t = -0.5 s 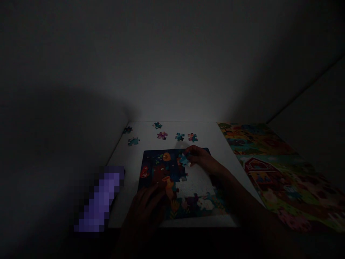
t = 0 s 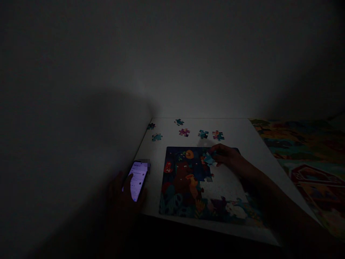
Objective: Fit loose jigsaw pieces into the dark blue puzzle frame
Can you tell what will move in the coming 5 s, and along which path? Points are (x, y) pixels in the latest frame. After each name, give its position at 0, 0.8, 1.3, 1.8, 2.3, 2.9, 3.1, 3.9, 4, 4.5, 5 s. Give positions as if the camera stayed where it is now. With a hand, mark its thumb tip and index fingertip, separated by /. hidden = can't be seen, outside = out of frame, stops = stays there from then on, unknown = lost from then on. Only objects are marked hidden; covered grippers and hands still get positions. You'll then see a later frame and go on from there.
light blue jigsaw piece: (209, 158) (209, 159) (221, 143) (224, 134) (227, 135) (231, 138) stops
dark navy and teal jigsaw piece: (151, 126) (151, 126) (151, 126) (151, 126) (151, 126) (151, 126) (151, 126) (151, 127) (152, 127) (172, 135) (201, 159)
left hand: (139, 185)/(132, 172) (137, 185)/(131, 175) (174, 181)/(171, 166) (171, 181)/(172, 170) (171, 182)/(172, 172) (169, 182)/(172, 174) (168, 183)/(172, 176) (172, 187)/(171, 178) unknown
right hand: (211, 157)/(210, 152) (212, 157)/(210, 153) (224, 144)/(223, 139) (222, 135)/(222, 128) (214, 137)/(217, 130) (196, 134)/(194, 129) (179, 132)/(182, 126) (151, 131)/(154, 126) (152, 131)/(155, 126) (174, 137)/(175, 129) (203, 157)/(201, 149)

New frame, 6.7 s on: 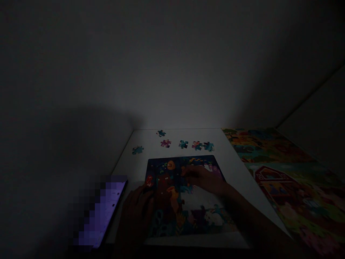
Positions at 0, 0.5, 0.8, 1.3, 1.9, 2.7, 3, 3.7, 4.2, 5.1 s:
dark navy and teal jigsaw piece: (185, 183) (204, 154) (221, 153) stops
teal patterned jigsaw piece: (161, 133) (161, 133) (161, 133) (161, 133) (161, 133) (163, 135) (174, 149) (186, 190) (184, 194) (184, 195)
left hand: (150, 199)/(152, 191) (149, 200)/(153, 193) (148, 200)/(152, 193) (136, 209)/(143, 197) (111, 213)/(104, 199) (110, 210)/(105, 197) (141, 212)/(144, 198) (149, 212)/(150, 200) (150, 212)/(151, 199) (185, 222)/(188, 209)
right hand: (186, 180)/(182, 178) (206, 157)/(203, 151) (222, 152)/(220, 148) (183, 148)/(181, 143) (158, 137)/(168, 131) (160, 138)/(165, 135) (175, 149)/(176, 145) (185, 195)/(187, 192) (184, 197)/(185, 196) (184, 198)/(182, 197)

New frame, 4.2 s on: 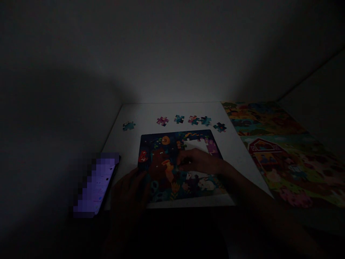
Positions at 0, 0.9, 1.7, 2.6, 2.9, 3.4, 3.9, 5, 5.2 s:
left hand: (145, 183)/(145, 173) (179, 190)/(182, 179) (179, 191)/(184, 180) (177, 190)/(183, 180) (177, 190)/(183, 180) (178, 191)/(183, 180) (107, 185)/(104, 173) (147, 174)/(149, 163) (153, 173)/(154, 160)
right hand: (179, 170)/(179, 168) (179, 170)/(176, 170) (183, 163)/(181, 166) (181, 161)/(182, 162) (181, 162)/(181, 162) (180, 162)/(181, 161) (181, 161)/(180, 160) (192, 139)/(190, 140) (204, 129)/(203, 123)

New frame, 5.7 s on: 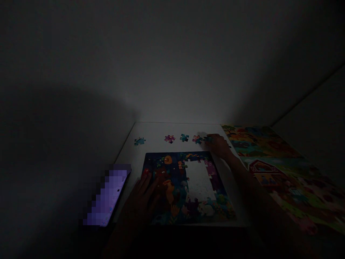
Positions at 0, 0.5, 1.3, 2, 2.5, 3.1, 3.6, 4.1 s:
left hand: (155, 195)/(159, 179) (177, 155)/(175, 151) (178, 148)/(179, 143) (178, 148)/(180, 144) (176, 146)/(182, 142) (176, 144)/(178, 141) (176, 145)/(179, 144) (174, 147)/(180, 145)
right hand: (205, 141)/(206, 136) (210, 140)/(207, 136) (195, 141)/(192, 137) (218, 142)/(217, 140) (225, 146)/(221, 141) (229, 147)/(222, 141) (214, 145)/(213, 138) (214, 144)/(211, 137)

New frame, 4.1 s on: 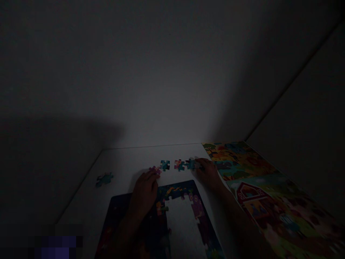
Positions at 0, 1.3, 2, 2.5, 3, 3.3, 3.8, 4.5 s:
right hand: (198, 169)/(194, 160) (192, 166)/(189, 161) (169, 167)/(169, 162) (170, 167)/(169, 162) (108, 183)/(108, 179) (122, 176)/(120, 170) (192, 166)/(191, 157) (191, 168)/(195, 160)

